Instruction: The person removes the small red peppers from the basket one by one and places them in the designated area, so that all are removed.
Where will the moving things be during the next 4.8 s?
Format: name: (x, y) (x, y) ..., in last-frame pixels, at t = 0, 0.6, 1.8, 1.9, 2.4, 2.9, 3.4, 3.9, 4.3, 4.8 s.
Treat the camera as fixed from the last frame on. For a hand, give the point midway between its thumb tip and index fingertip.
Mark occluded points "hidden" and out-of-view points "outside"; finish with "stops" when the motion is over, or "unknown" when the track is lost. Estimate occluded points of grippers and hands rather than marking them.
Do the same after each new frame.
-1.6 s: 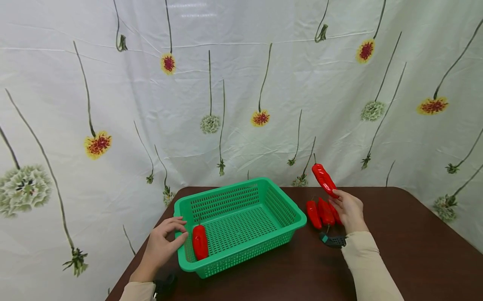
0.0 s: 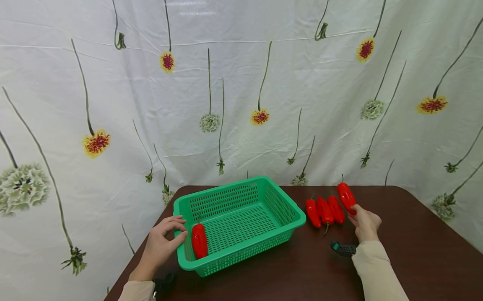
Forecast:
small red pepper: (347, 197) (349, 203) (348, 209) (348, 209) (348, 210) stops
right hand: (344, 206) (346, 213) (346, 216) (347, 216) (347, 217) (345, 216) (345, 208) (324, 195) (301, 188) (272, 182)

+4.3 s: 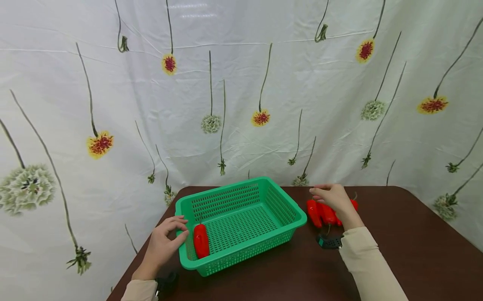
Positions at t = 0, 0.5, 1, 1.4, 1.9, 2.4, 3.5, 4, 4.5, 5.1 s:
right hand: (302, 188) (273, 183) (248, 193) (232, 198) (220, 203) (210, 211) (195, 220) (195, 228) (195, 236) (193, 238)

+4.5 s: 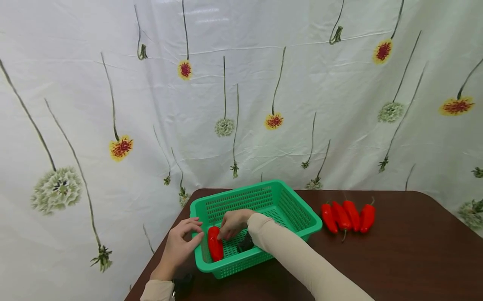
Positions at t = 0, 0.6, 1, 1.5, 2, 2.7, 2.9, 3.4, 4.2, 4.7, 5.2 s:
small red pepper: (215, 244) (215, 244) (214, 244) (214, 244) (214, 245) (215, 238) (215, 234) (211, 228) (212, 213) (223, 206) (237, 209)
right hand: (209, 237) (208, 239) (207, 239) (203, 238) (203, 238) (204, 229) (204, 224) (199, 217) (203, 200) (211, 191) (226, 194)

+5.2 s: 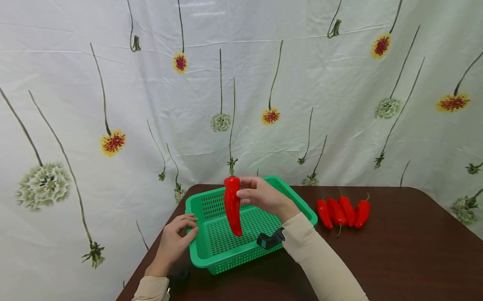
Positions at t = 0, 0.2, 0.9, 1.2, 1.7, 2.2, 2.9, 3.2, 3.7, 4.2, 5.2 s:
small red pepper: (232, 206) (238, 207) (261, 208) (271, 207) (291, 199) (313, 192) (340, 187) (349, 189) (359, 192) (368, 198) (381, 212)
right hand: (222, 190) (227, 192) (251, 193) (262, 191) (282, 183) (306, 178) (332, 177) (341, 177) (352, 180) (363, 186) (375, 201)

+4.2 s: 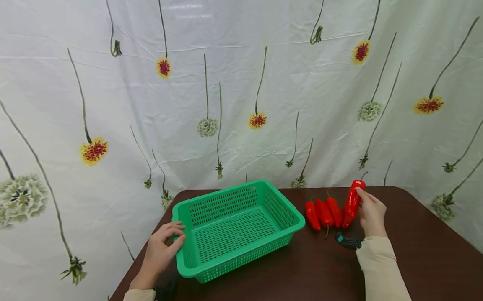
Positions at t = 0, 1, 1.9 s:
small red pepper: (353, 199) (365, 212) (364, 213)
right hand: (348, 187) (359, 201) (358, 210)

